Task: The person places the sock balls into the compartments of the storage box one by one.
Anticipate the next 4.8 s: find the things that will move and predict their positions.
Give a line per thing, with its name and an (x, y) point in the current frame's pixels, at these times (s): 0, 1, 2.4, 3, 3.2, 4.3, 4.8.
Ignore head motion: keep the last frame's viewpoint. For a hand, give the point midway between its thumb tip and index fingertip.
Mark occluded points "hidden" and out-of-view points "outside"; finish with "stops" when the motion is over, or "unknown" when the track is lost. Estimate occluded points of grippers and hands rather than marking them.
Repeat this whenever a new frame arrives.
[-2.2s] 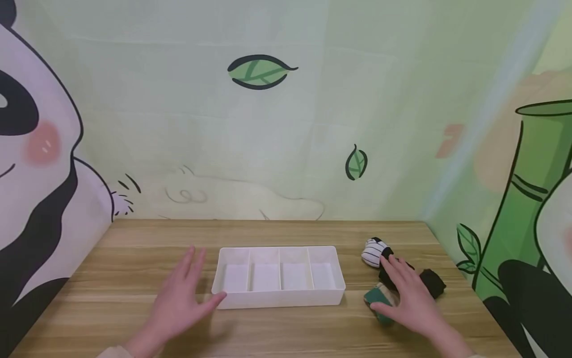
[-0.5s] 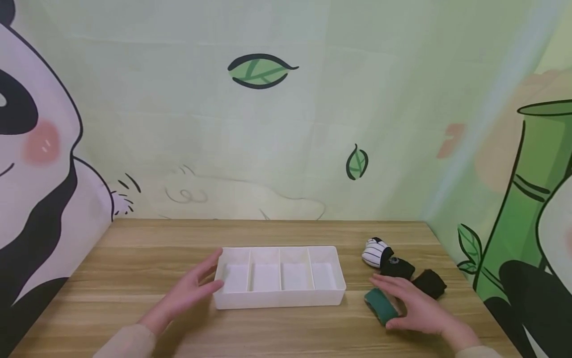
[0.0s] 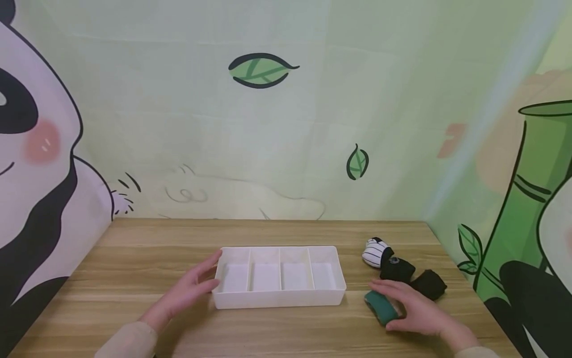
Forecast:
green and beige sock ball: (383, 306) (378, 307) (363, 269) (344, 264) (340, 263) (327, 266) (326, 266)
right hand: (366, 296) (360, 296) (348, 262) (332, 257) (327, 257) (315, 259) (314, 259)

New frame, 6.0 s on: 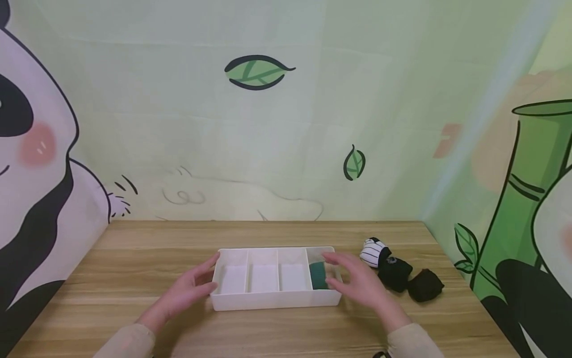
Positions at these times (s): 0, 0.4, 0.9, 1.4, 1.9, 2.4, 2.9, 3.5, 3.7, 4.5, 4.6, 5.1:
right hand: (318, 260) (328, 263) (347, 263) (369, 259) (391, 254) (404, 255) (410, 259) (407, 265) (408, 267) (406, 270) stops

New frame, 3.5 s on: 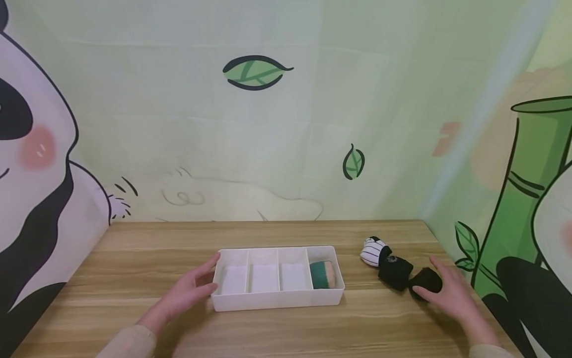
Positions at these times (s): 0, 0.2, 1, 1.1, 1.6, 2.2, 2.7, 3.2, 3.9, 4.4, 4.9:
dark brown sock ball: (425, 283) (425, 283) (424, 283) (424, 283) (424, 284) (425, 278) (404, 272) (382, 268) (349, 263) (329, 264) (313, 266)
right hand: (408, 264) (408, 266) (407, 269) (407, 270) (409, 270) (407, 265) (387, 261) (367, 257) (338, 253) (319, 255) (304, 258)

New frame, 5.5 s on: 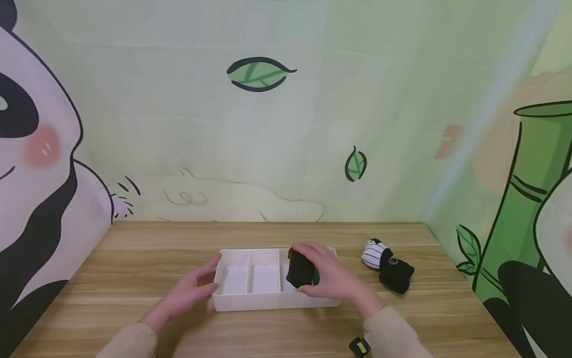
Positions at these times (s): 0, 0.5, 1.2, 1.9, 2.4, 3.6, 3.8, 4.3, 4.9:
dark brown sock ball: (301, 268) (299, 268) (298, 269) (292, 276) stops
right hand: (292, 260) (291, 260) (289, 261) (293, 258) (303, 256) (351, 248) (359, 247) (373, 246) (380, 250)

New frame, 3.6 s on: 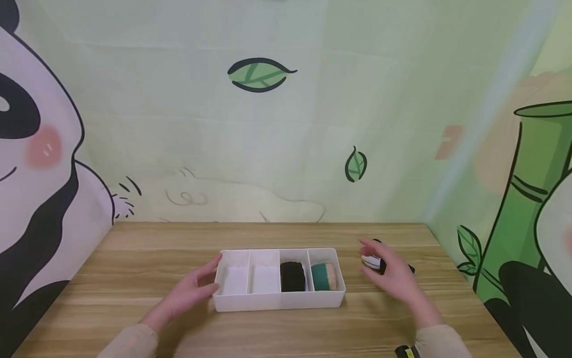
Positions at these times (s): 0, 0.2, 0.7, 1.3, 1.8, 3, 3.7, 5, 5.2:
black sock ball with gray emblem: (396, 274) (396, 274) (396, 274) (396, 274) (396, 274) (395, 273) (395, 274) (375, 265) (370, 263)
right hand: (351, 248) (359, 247) (374, 246) (380, 250) (379, 258) (380, 264) (379, 265) (362, 256) (358, 253)

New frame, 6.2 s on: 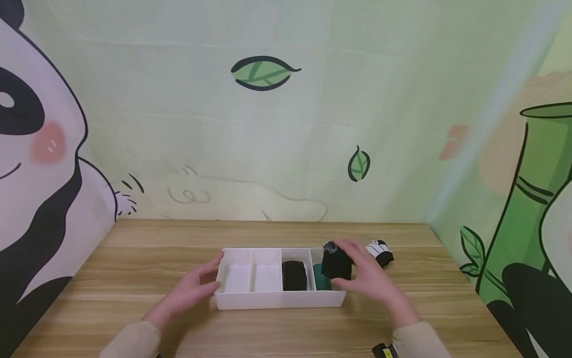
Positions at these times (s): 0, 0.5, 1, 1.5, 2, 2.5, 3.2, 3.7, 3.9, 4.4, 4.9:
black sock ball with gray emblem: (337, 262) (316, 268) (301, 270) (284, 270) (273, 266) (268, 267) (265, 272) stops
right hand: (326, 253) (307, 258) (292, 261) (277, 261) (267, 259) (263, 258) (261, 259) (262, 258) (264, 256) (273, 253) (293, 250)

